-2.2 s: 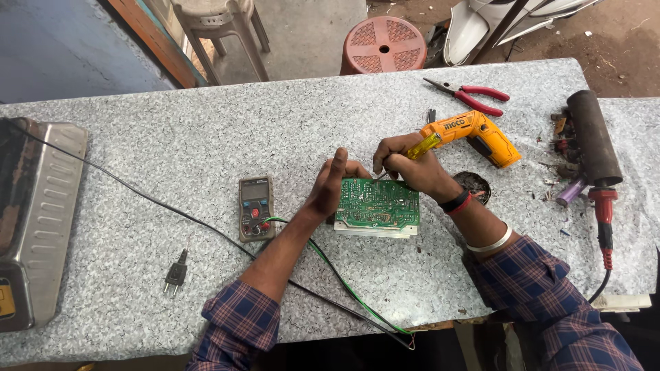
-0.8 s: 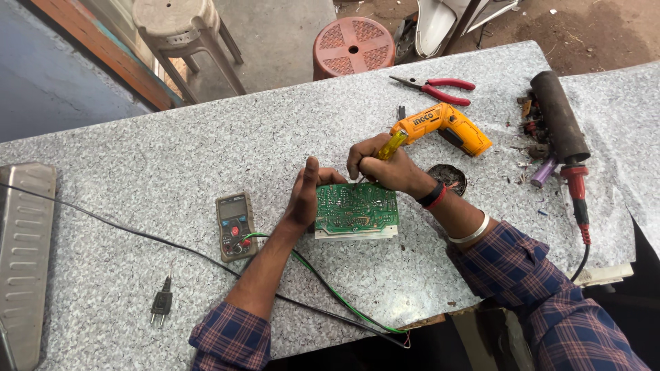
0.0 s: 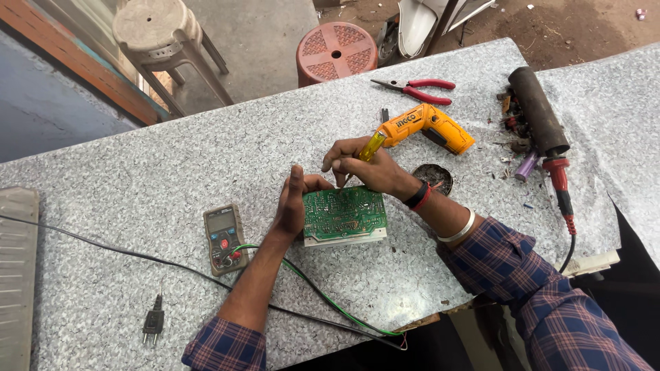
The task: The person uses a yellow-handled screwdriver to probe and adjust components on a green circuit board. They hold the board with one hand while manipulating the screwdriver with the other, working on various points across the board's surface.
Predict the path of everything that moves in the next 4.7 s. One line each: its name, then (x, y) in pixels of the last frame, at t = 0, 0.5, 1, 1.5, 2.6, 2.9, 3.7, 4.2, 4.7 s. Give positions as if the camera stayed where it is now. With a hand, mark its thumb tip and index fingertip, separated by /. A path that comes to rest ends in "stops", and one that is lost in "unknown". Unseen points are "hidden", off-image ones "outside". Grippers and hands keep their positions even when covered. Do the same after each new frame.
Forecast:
yellow-handled screwdriver: (366, 154) (367, 153) (369, 153) (372, 152) (374, 147) (372, 146) (374, 130) (364, 139) (357, 141)
left hand: (293, 168)/(332, 194) (293, 168)/(332, 194) (293, 168)/(332, 193) (295, 168)/(334, 192) (303, 160)/(340, 187) (301, 160)/(339, 188) (299, 154)/(335, 181) (294, 158)/(330, 186) (294, 159)/(330, 186)
right hand: (337, 164)/(329, 170) (336, 153)/(332, 173) (343, 151)/(337, 173) (347, 151)/(340, 172) (347, 144)/(341, 166) (346, 143)/(339, 166) (360, 117)/(342, 149) (358, 124)/(338, 156) (344, 138)/(331, 166)

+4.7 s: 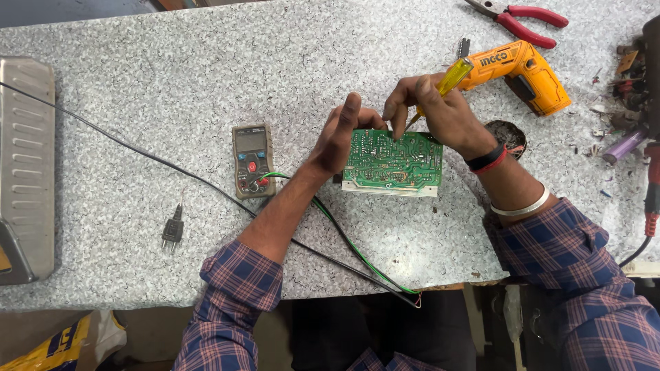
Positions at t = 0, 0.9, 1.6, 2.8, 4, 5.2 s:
yellow-handled screwdriver: (440, 90) (442, 91) (453, 100) (429, 110) (426, 110) (418, 108)
left hand: (348, 98)/(381, 140) (346, 100)/(379, 141) (349, 108)/(381, 148) (333, 114)/(374, 151) (327, 116)/(373, 143) (363, 125)/(372, 148)
right hand: (428, 82)/(392, 115) (425, 84)/(397, 115) (438, 94)/(392, 136) (409, 102)/(385, 140) (410, 96)/(373, 137) (398, 97)/(371, 132)

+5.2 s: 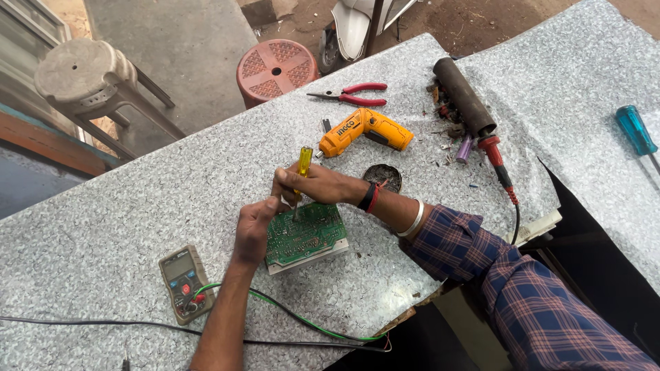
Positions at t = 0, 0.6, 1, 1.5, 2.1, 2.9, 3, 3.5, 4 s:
yellow-handled screwdriver: (302, 173) (301, 171) (300, 170) (297, 170) (297, 171) (282, 163) (280, 164) (278, 167) (282, 158)
left hand: (270, 201)/(289, 214) (276, 202)/(289, 215) (279, 203)/(289, 215) (289, 211)/(291, 216) (291, 215)/(293, 219) (290, 210)/(291, 216) stops
right hand: (280, 173)/(279, 203) (278, 173)/(279, 200) (273, 179)/(278, 200) (274, 193)/(265, 190) (274, 193)/(261, 177) (275, 179)/(273, 126) (277, 183)/(277, 121) (275, 189)/(263, 136) (276, 178)/(269, 126)

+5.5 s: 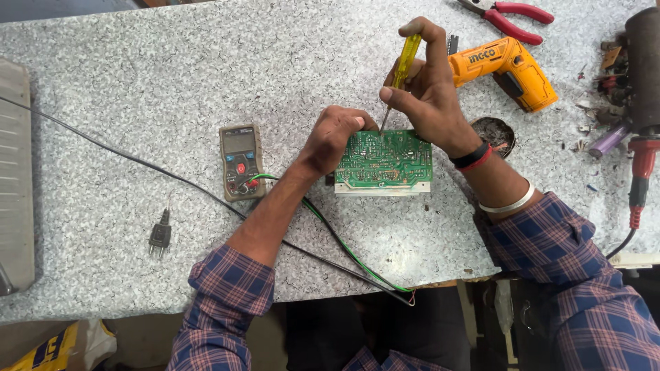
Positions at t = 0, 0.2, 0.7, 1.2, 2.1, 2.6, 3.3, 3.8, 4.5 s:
left hand: (359, 123)/(371, 137) (358, 122)/(373, 138) (355, 119)/(370, 137) (361, 123)/(373, 136) (365, 139)/(370, 136) stops

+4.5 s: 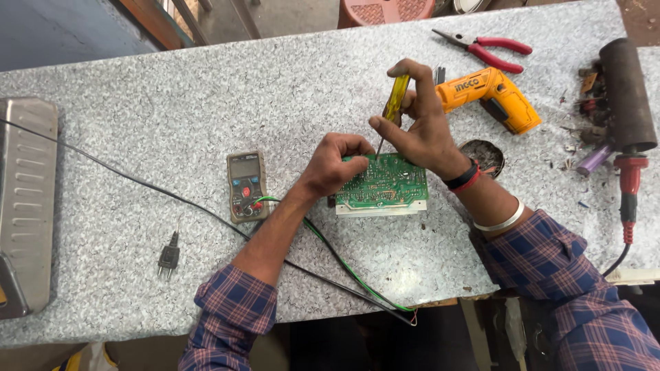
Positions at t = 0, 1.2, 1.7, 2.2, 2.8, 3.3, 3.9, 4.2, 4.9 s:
left hand: (363, 164)/(368, 162) (362, 166)/(369, 165) (363, 166)/(369, 163) (363, 165)/(369, 162) (364, 165)/(370, 164) (364, 168)/(370, 165) (363, 168)/(369, 165) (364, 168)/(370, 166) (376, 168)/(370, 168)

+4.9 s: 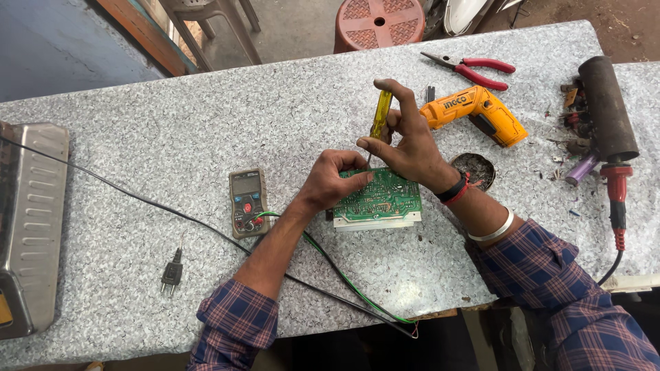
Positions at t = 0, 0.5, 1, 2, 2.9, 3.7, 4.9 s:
yellow-handled screwdriver: (378, 121) (385, 126) (403, 140) (407, 138) (404, 138) stops
right hand: (361, 143)/(381, 83) (366, 144)/(374, 141) (380, 148)/(383, 158) (380, 136)/(381, 169) (378, 133)/(380, 171) (379, 133)/(378, 166) (379, 128)/(378, 163)

